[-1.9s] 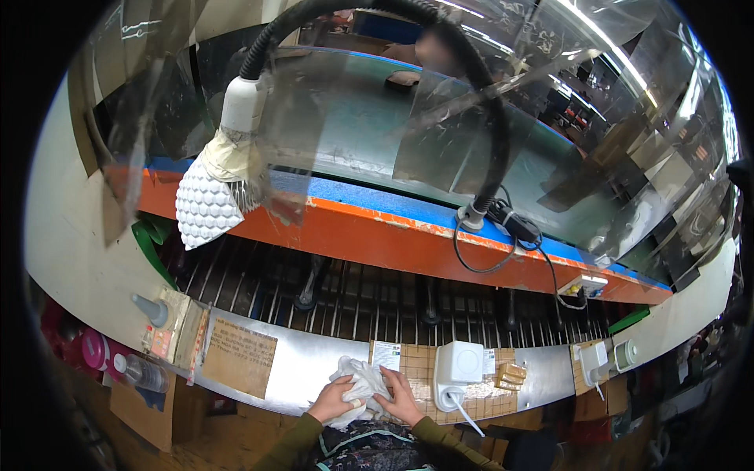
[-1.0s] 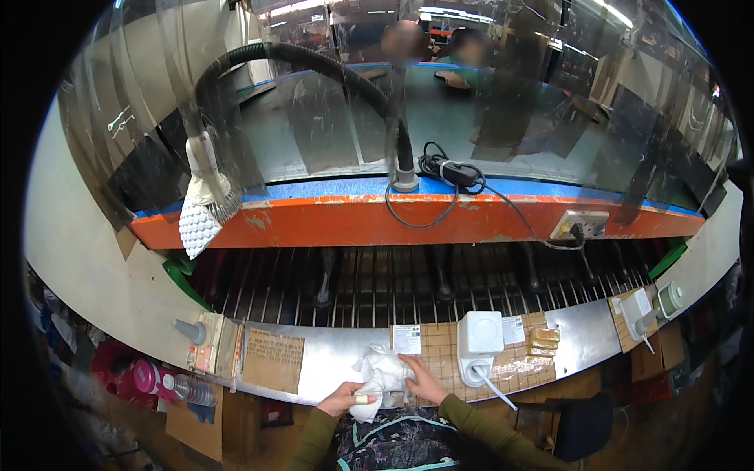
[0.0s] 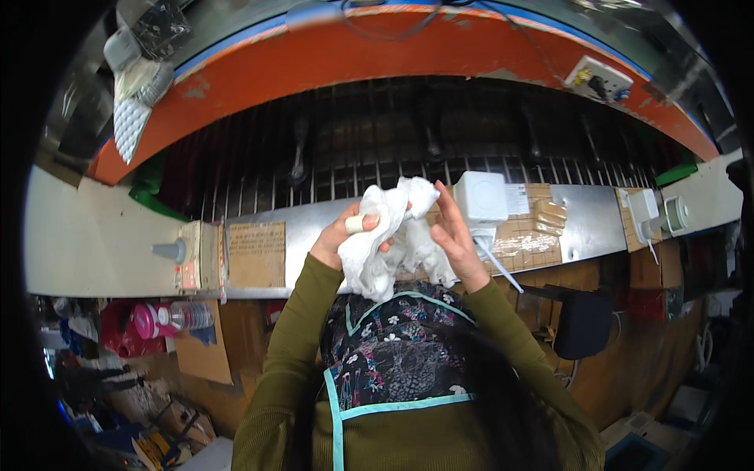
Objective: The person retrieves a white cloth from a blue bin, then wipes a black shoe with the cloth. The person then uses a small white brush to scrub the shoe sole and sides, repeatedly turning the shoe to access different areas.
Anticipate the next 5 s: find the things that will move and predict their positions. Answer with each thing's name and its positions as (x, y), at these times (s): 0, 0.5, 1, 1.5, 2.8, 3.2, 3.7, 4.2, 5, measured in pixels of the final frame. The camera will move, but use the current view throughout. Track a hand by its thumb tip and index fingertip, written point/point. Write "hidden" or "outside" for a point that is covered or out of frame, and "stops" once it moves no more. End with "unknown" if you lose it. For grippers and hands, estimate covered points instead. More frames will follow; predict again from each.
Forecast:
bundle of white cloths: (372, 235) (384, 218) (361, 208) (367, 244) (364, 215) (372, 199) (370, 202) (295, 249) (373, 246)
left hand: (372, 221)/(396, 205) (390, 204)/(405, 190) (351, 185)/(383, 155) (373, 248)/(399, 196) (367, 199)/(372, 189) (371, 192)/(379, 169) (377, 197)/(378, 182) (290, 231)/(295, 217) (376, 264)/(398, 247)
right hand: (425, 232)/(427, 195) (449, 181)/(448, 179) (443, 175)/(438, 162) (416, 196)/(408, 171) (381, 224)/(383, 203) (393, 245)/(403, 170) (377, 238)/(373, 230) (380, 262)/(379, 258) (438, 237)/(423, 227)

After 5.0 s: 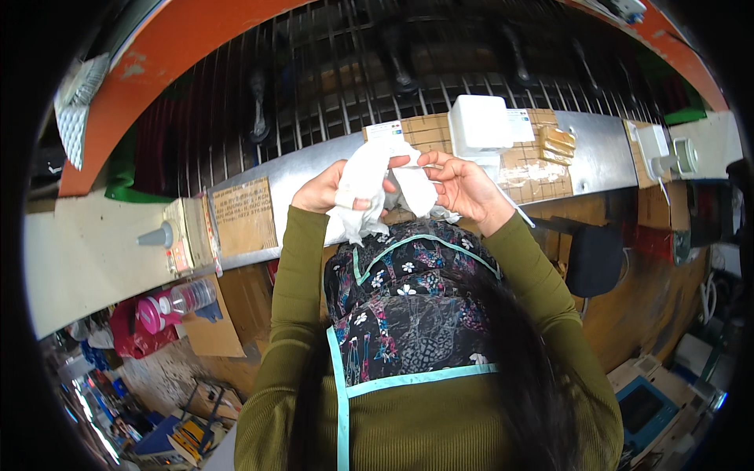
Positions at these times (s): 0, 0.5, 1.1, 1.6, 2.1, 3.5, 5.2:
bundle of white cloths: (362, 188) (393, 176) (368, 151) (390, 161) (286, 169) (414, 141) (411, 125)
left hand: (368, 208)/(392, 185) (408, 171)/(423, 153) (380, 135)/(379, 124) (384, 138)/(395, 138) (270, 155)/(279, 135) (424, 122)/(442, 101) (409, 107)/(413, 98)
right hand: (437, 170)/(419, 160) (451, 181)/(440, 146) (439, 138)/(422, 124) (400, 163)/(394, 141) (429, 188)/(431, 182) (505, 122)/(503, 89) (436, 130)/(447, 82)

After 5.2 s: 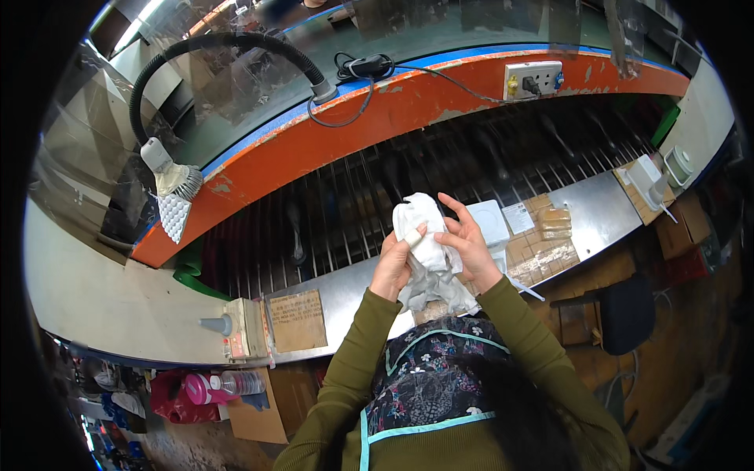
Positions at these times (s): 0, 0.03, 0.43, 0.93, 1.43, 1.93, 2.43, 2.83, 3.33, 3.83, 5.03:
bundle of white cloths: (423, 233) (423, 231) (424, 222) (437, 220) (422, 212) (415, 210) (422, 221) (552, 228) (526, 228) stops
small white cloth scrap: hidden hidden hidden hidden hidden hidden (510, 198) (540, 287) (548, 268) (596, 410) (707, 287)
left hand: (416, 220)/(422, 212) (421, 223)/(420, 213) (418, 212)/(425, 206) (421, 209)/(435, 205) (415, 196)/(428, 191) (402, 193)/(421, 183) (426, 219)/(429, 196) (554, 220)/(559, 195) (496, 209)/(497, 200) (521, 200)/(515, 186) (654, 305)/(643, 288)
right hand: (437, 233)/(441, 196) (438, 233)/(441, 195) (461, 203)/(461, 184) (458, 233)/(451, 216) (454, 254)/(456, 223) (437, 210)/(441, 192) (517, 201)/(514, 191) (531, 268)/(530, 250) (546, 263)/(555, 251) (603, 414)/(612, 403) (711, 278)/(712, 274)

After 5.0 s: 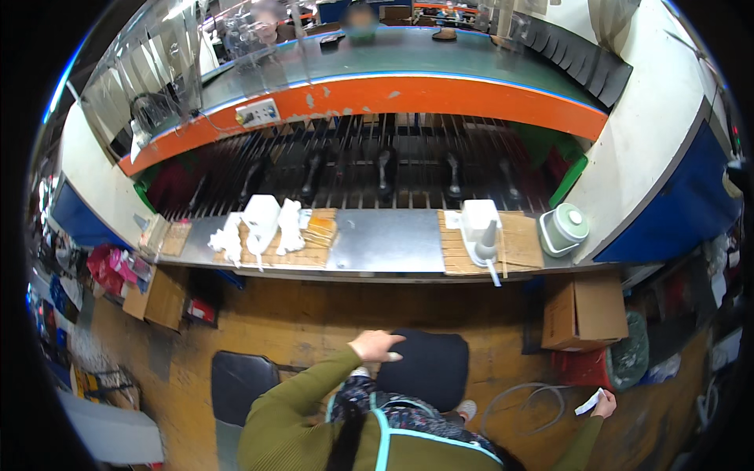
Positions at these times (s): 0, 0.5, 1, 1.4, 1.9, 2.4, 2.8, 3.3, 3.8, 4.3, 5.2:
crumpled white cloth scraps: hidden hidden hidden hidden hidden hidden (249, 235) (247, 237) (248, 229) (244, 220) (238, 220)
long white cloth: (232, 239) (232, 239) (232, 239) (232, 239) (232, 239) (232, 239) (248, 240) (251, 257) stops
white cloth rag: (219, 240) (219, 240) (219, 240) (219, 240) (219, 240) (229, 247) (235, 247) stops
left hand: (400, 359)/(402, 337) (353, 448)/(338, 438) outside (267, 461)/(262, 460) (215, 305)/(212, 300) (226, 249)/(223, 239) (236, 251)/(237, 235) (245, 236)/(247, 233) (247, 217)/(257, 214) (240, 213)/(250, 204) (231, 218)/(240, 211)
right hand: (600, 394)/(603, 389) (655, 339)/(654, 342) (591, 346)/(593, 345) (444, 381)/(451, 376) (385, 320)/(391, 318) (231, 247)/(238, 235) (246, 250)/(255, 224) (239, 251)/(254, 230) (243, 230)/(258, 215) (244, 223)/(255, 213) (237, 219)/(242, 218)

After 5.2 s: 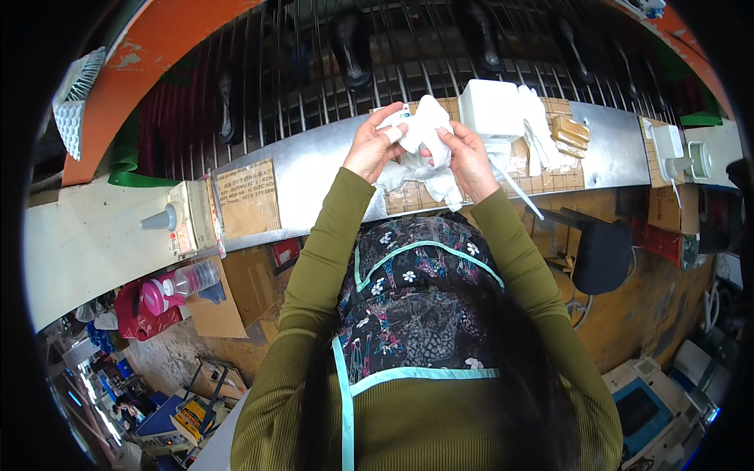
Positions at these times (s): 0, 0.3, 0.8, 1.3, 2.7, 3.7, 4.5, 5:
crumpled white cloth scraps: (424, 130) (413, 139) (320, 119) (422, 154) (357, 139) (328, 118) (339, 176) (394, 199)
long white cloth: (441, 184) (441, 184) (424, 163) (448, 170) (430, 177) (430, 177) (419, 156) (435, 154)
left hand: (410, 132)/(402, 106) (404, 124)/(393, 101) (319, 125)/(319, 114) (428, 162)/(420, 141) (350, 133)/(358, 132) (339, 125)/(333, 110) (351, 166)/(351, 165) (407, 195)/(400, 182)
right hand: (436, 131)/(431, 124) (434, 158)/(431, 139) (436, 148)/(437, 142) (454, 149)/(450, 146) (372, 129)/(368, 127) (345, 124)/(332, 91) (435, 162)/(432, 157) (431, 146)/(430, 138)

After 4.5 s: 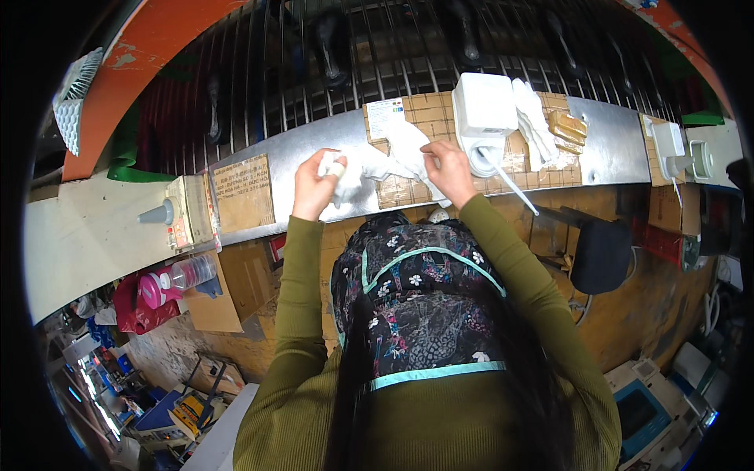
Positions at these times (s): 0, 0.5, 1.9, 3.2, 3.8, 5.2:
crumpled white cloth scraps: (331, 171) (388, 195) (380, 128) (372, 164) (387, 190) (423, 145)
long white cloth: (412, 151) (429, 150) (544, 117) stops
white cloth rag: (377, 162) (377, 162) (413, 147) (549, 125) (555, 128) (555, 128)
left hand: (343, 160)/(344, 159) (400, 190)/(394, 177) (401, 129)/(403, 126) (376, 159)/(368, 138) (386, 187)/(393, 171) (447, 153)/(445, 146)
right hand: (429, 157)/(426, 152) (425, 141)/(424, 133) (430, 169)/(429, 145) (552, 129)/(570, 112) (403, 145)/(410, 135) (472, 134)/(478, 106)

